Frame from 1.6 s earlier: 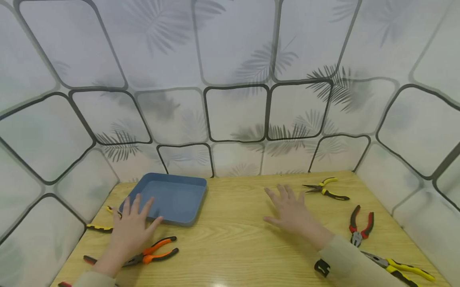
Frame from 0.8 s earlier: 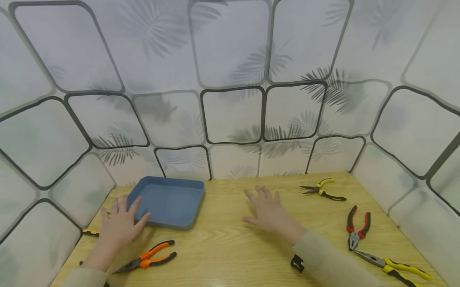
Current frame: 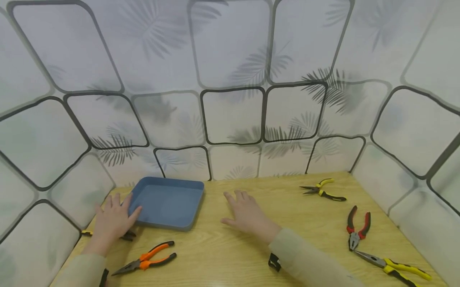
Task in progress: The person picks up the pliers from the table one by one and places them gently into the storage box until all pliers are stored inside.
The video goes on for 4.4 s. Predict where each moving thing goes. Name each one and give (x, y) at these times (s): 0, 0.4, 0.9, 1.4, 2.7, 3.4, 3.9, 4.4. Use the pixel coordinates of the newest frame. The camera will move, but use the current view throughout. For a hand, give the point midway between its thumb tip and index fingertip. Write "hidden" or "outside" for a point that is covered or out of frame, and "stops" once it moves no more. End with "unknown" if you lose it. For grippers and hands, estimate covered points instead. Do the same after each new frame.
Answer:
blue plastic tray: (165, 203) (165, 203) (165, 203) (165, 202) (170, 201) (177, 202) (183, 203) (188, 204)
left hand: (136, 201) (133, 198) (130, 199) (129, 201) (135, 205) (143, 209) (147, 210) (153, 211)
right hand: (223, 206) (214, 206) (208, 203) (203, 204) (205, 202) (213, 202) (219, 202) (225, 202)

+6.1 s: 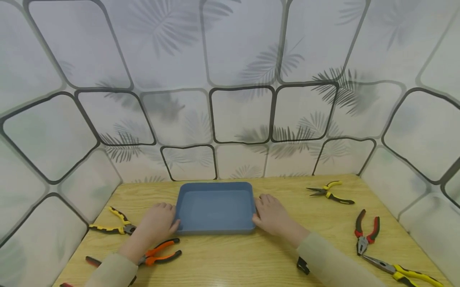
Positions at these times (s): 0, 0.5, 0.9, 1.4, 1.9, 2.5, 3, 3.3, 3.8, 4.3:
blue plastic tray: (215, 208) (222, 210) (229, 213) (235, 216) (239, 219) stops
left hand: (177, 216) (183, 217) (188, 219) (194, 223) (197, 227) (199, 232) (199, 231) (199, 230) (198, 228) (191, 227)
right hand: (255, 206) (262, 208) (269, 211) (275, 213) (281, 219) stops

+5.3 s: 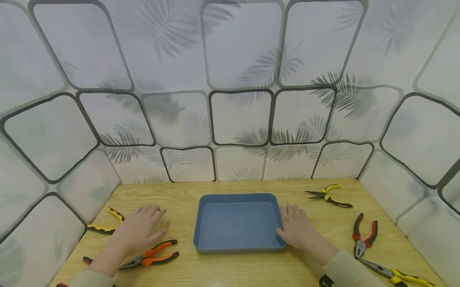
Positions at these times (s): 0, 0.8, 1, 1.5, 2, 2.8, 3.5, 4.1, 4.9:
left hand: (168, 221) (152, 219) (149, 219) (141, 219) (134, 222) (125, 222) (123, 225) (122, 226) unknown

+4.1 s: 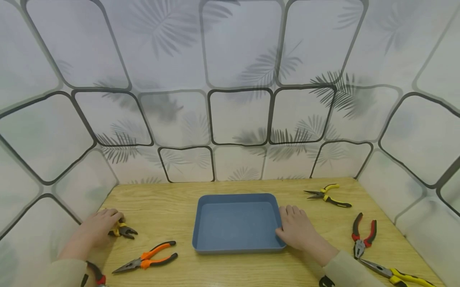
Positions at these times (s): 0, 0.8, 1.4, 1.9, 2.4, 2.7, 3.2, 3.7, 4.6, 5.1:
yellow and black combination pliers: (115, 229) (118, 228) (119, 228) (121, 224) (123, 223) (125, 221) (130, 220) (142, 217) (157, 215) (165, 216)

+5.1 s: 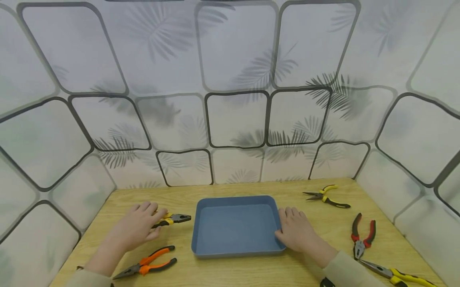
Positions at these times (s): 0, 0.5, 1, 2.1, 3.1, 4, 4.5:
yellow and black combination pliers: (162, 220) (172, 220) (181, 221) (201, 227) (216, 233) (224, 237) (228, 239)
left hand: (164, 221) (173, 220) (181, 222) (201, 227) (217, 232) (225, 237) (228, 240)

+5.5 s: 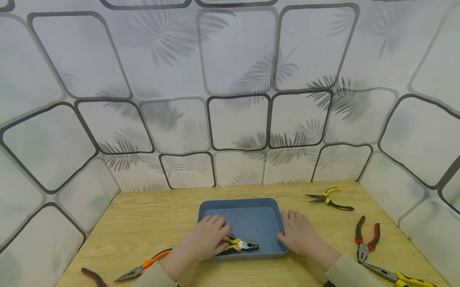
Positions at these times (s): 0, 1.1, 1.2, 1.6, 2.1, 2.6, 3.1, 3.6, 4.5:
left hand: (230, 237) (222, 232) (221, 231) (217, 229) (211, 227) (202, 225) (195, 231) (189, 237) (179, 245)

